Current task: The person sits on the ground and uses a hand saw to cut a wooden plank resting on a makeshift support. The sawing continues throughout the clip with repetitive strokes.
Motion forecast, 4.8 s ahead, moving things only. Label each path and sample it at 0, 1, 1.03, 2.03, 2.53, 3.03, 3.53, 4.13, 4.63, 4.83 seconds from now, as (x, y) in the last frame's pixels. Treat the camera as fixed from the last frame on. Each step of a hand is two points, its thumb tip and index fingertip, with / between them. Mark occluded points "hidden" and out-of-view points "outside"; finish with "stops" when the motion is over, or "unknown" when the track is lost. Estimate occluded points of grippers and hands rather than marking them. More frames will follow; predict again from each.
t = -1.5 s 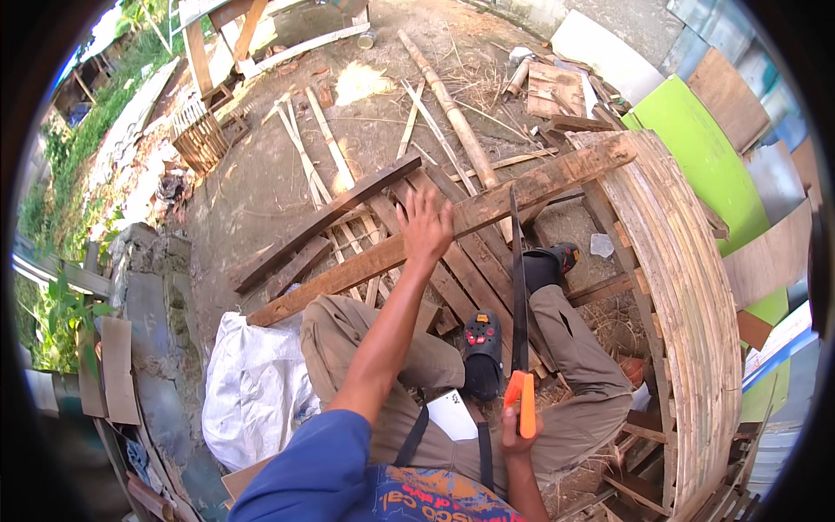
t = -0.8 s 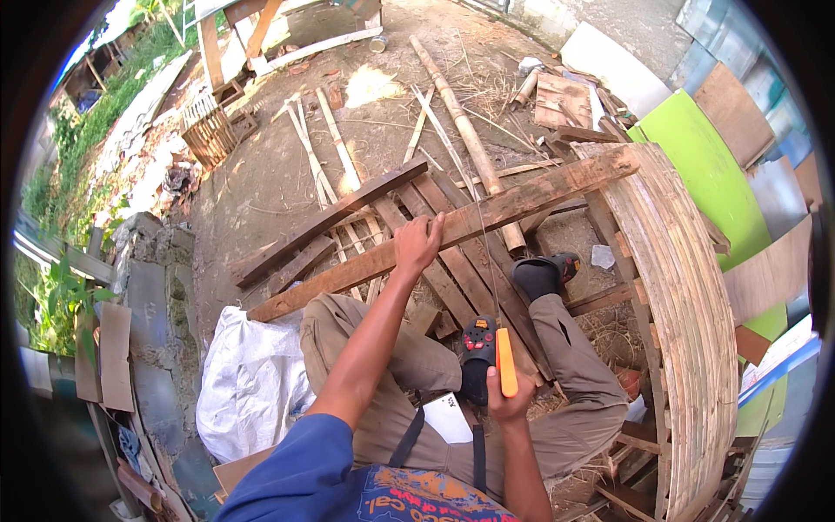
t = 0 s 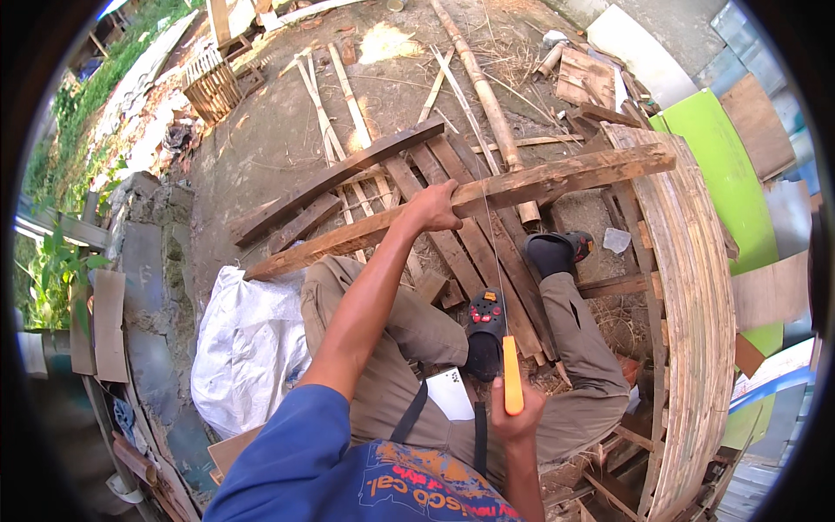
hand saw with orange handle: (504, 311) (489, 263) (489, 263) (487, 211) (491, 262) (491, 357) (497, 335) (548, 353) (499, 330) (504, 331)
long wooden plank: (463, 200) (473, 240) (475, 240) (472, 235) (476, 235) (475, 221) (469, 199) (469, 217) stops
left hand: (456, 222)/(451, 194) (454, 262)/(464, 238) (456, 261)/(464, 234) (470, 251)/(454, 233) (470, 253)/(453, 236) (469, 241)/(450, 225) (465, 219)/(442, 208) (462, 231)/(448, 223) (464, 222)/(455, 208) (464, 230)/(450, 200)
right hand: (496, 382)/(501, 390) (480, 329)/(482, 334) (479, 328)/(482, 332) (471, 280)/(477, 289) (477, 337)/(480, 344) (475, 433)/(477, 435) (471, 416)/(477, 420) (500, 438)/(509, 426) (462, 418)/(481, 391) (467, 415)/(487, 387)

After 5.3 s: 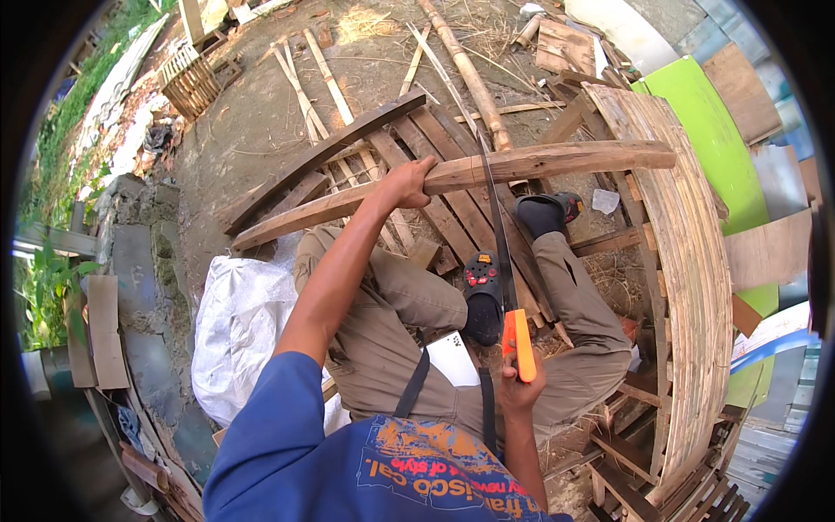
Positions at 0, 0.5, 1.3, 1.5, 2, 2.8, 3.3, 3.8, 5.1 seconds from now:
hand saw with orange handle: (508, 281) (525, 279) (534, 276) (529, 285) (513, 286) (496, 236) (478, 157) (509, 268) (501, 316)
long wooden plank: (454, 176) (446, 189) (471, 184) (465, 191) (470, 187) (469, 186) (484, 177) (475, 185) (465, 189)
left hand: (423, 197)/(433, 167) (429, 209)/(437, 180) (439, 216)/(449, 194) (442, 216)/(448, 191) (476, 206)/(459, 190) (474, 204)/(448, 194) (474, 196)/(452, 188) (472, 206)/(449, 192) (469, 208)/(440, 199)
right hand: (504, 368)/(512, 345) (532, 368)/(534, 358) (541, 363)/(547, 355) (526, 369)/(539, 360) (505, 361)/(523, 358) (490, 300)/(502, 294) (474, 219)/(484, 222) (503, 342)/(509, 335) (501, 387)/(507, 385)

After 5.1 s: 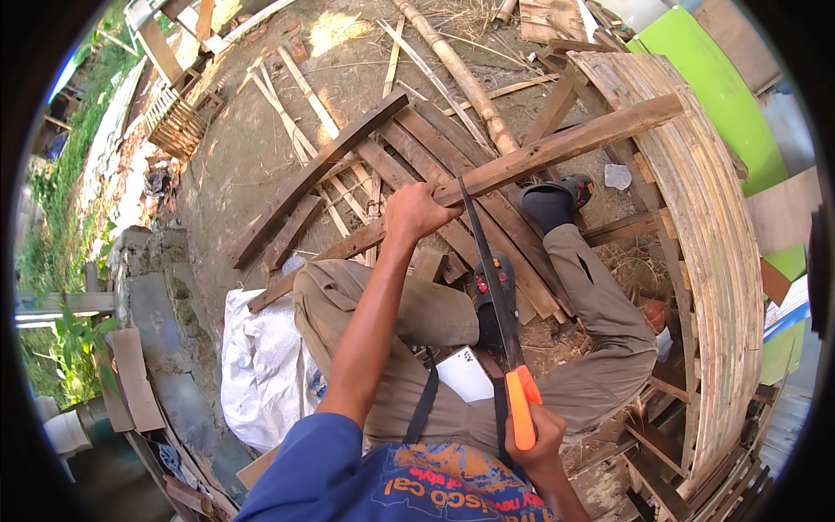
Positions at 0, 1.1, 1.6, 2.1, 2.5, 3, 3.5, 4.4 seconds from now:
hand saw with orange handle: (506, 329) (473, 229) (496, 296) (467, 246) (488, 288) (510, 304) (500, 251) (470, 218)
long wooden plank: (457, 191) (457, 190) (462, 191) (435, 167) (449, 178) (475, 189) (470, 195) (461, 186)
left hand: (463, 211)/(433, 205) (455, 208)/(437, 199) (453, 210)/(444, 197) (433, 185)/(423, 183) (441, 202)/(428, 192) (466, 211)/(464, 200) (470, 209)/(458, 196) (456, 206)/(448, 196)
right hand: (510, 405)/(516, 402) (472, 311)/(484, 311) (496, 371)/(501, 371) (474, 325)/(484, 326) (494, 380)/(504, 373) (498, 398)/(520, 386) (506, 328)/(513, 324) (478, 291)/(489, 290)

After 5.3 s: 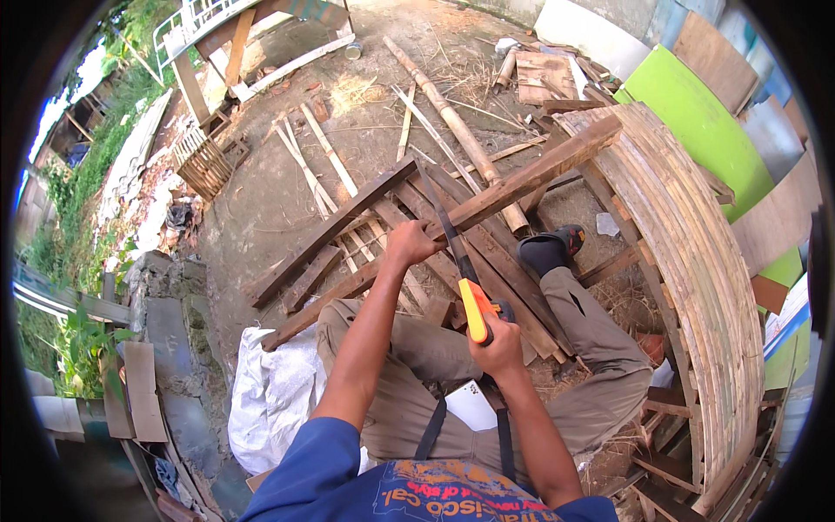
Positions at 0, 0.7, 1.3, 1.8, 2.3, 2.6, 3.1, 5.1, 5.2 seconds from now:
hand saw with orange handle: (465, 265) (481, 287) (517, 285) (525, 291) (537, 282) (547, 334) (502, 240) (516, 290) (520, 308)
long wooden plank: (444, 228) (453, 243) (476, 239) (484, 242) (482, 247) (479, 246) (488, 222) (497, 240) (495, 242)
left hand: (444, 244)/(427, 234) (463, 260)/(443, 249) (489, 248)/(467, 236) (502, 254)/(478, 240) (510, 257)/(489, 244) (503, 256)/(482, 244) (495, 249)/(470, 236) (495, 258)/(481, 249) (496, 257)/(481, 253)
right hand: (471, 328)/(481, 330) (488, 350)/(500, 350) (513, 359)/(525, 355) (519, 346)/(525, 351) (538, 339)/(543, 352) (545, 398)/(548, 400) (510, 311)/(517, 314) (516, 361)/(522, 357) (520, 381)/(525, 374)

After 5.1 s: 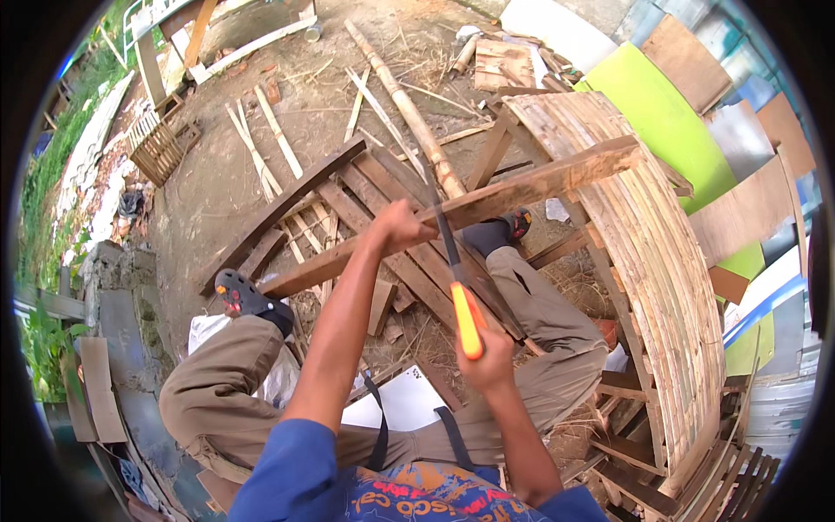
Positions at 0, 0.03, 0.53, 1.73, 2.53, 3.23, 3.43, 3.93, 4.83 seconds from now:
hand saw with orange handle: (457, 268) (462, 286) (447, 218) (443, 206) (451, 220) (440, 217) (473, 323) (454, 243) (443, 273)
right hand: (458, 340)/(464, 336) (463, 361)/(468, 354) (451, 279)/(460, 284) (442, 268)/(451, 271) (450, 286)/(459, 287) (443, 284)/(453, 290) (479, 396)/(483, 404) (449, 317)/(457, 317) (443, 352)/(450, 356)

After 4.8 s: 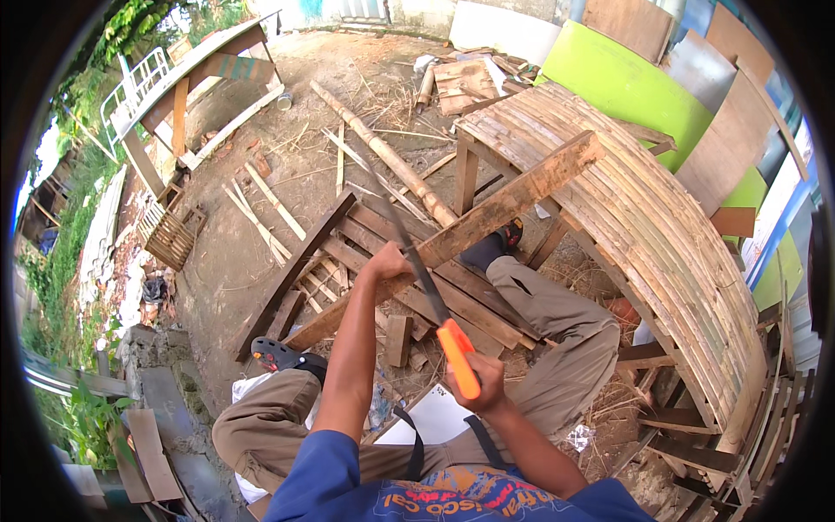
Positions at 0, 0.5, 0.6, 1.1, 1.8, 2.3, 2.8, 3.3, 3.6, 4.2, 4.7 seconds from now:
hand saw with orange handle: (434, 298) (472, 325) (460, 330) (471, 329) (485, 342) (419, 245) (474, 326) (476, 328) (481, 335) (484, 359) (407, 218)
left hand: (426, 272)/(421, 257) (411, 277)/(403, 254) (404, 279)/(392, 255) (410, 276)/(400, 253) (414, 234)/(405, 262) (411, 243)/(406, 260) (411, 243)/(408, 257) (405, 241)/(404, 259) stops
right hand: (451, 368)/(459, 370) (478, 382)/(483, 384) (469, 386)/(474, 387) (482, 385)/(488, 387) (495, 407)/(496, 405) (428, 295)/(437, 300) (485, 389)/(488, 389) (484, 397)/(488, 395) (485, 397)/(492, 408) (491, 427)/(498, 438) (418, 268)/(427, 270)

